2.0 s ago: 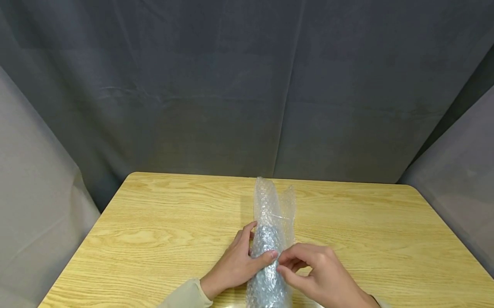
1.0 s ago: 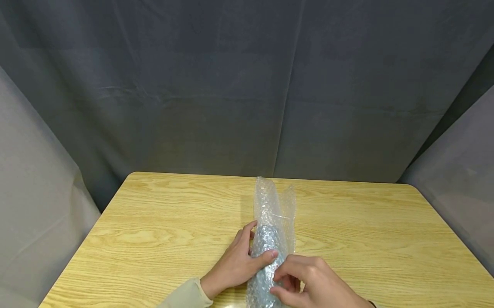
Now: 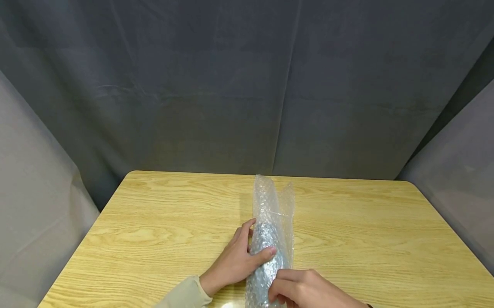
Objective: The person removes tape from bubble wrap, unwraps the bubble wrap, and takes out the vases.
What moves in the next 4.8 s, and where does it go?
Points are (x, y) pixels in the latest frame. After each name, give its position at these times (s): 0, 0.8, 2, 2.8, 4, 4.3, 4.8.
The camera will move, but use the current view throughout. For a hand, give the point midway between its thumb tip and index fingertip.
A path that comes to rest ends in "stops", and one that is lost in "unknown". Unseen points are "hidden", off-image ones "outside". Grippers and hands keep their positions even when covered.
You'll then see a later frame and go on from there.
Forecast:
left hand: (270, 228) (268, 226) (267, 226) (263, 221) stops
right hand: (276, 303) outside outside outside (273, 302) (273, 301) (271, 289)

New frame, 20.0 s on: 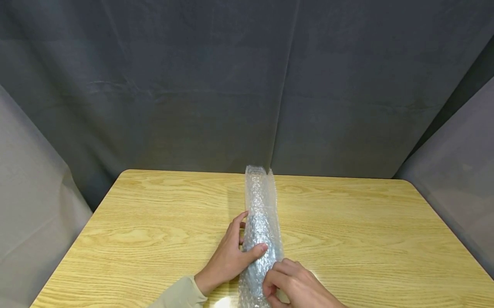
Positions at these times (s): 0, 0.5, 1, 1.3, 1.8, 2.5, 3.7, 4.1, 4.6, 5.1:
right hand: (275, 292) (274, 292) (273, 293) (274, 294) (276, 294) (279, 297) (281, 294) (282, 295) (285, 300) (289, 299)

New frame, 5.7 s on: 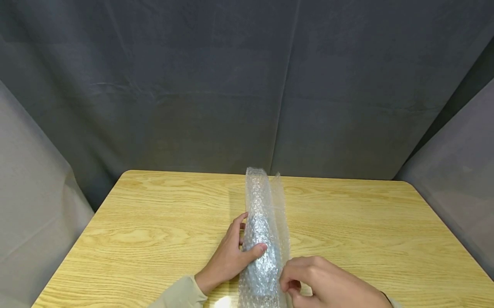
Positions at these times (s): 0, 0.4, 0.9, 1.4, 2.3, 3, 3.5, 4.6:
right hand: (291, 289) (295, 284) (301, 280) (305, 280) (313, 284) (317, 285) (318, 277) (302, 258)

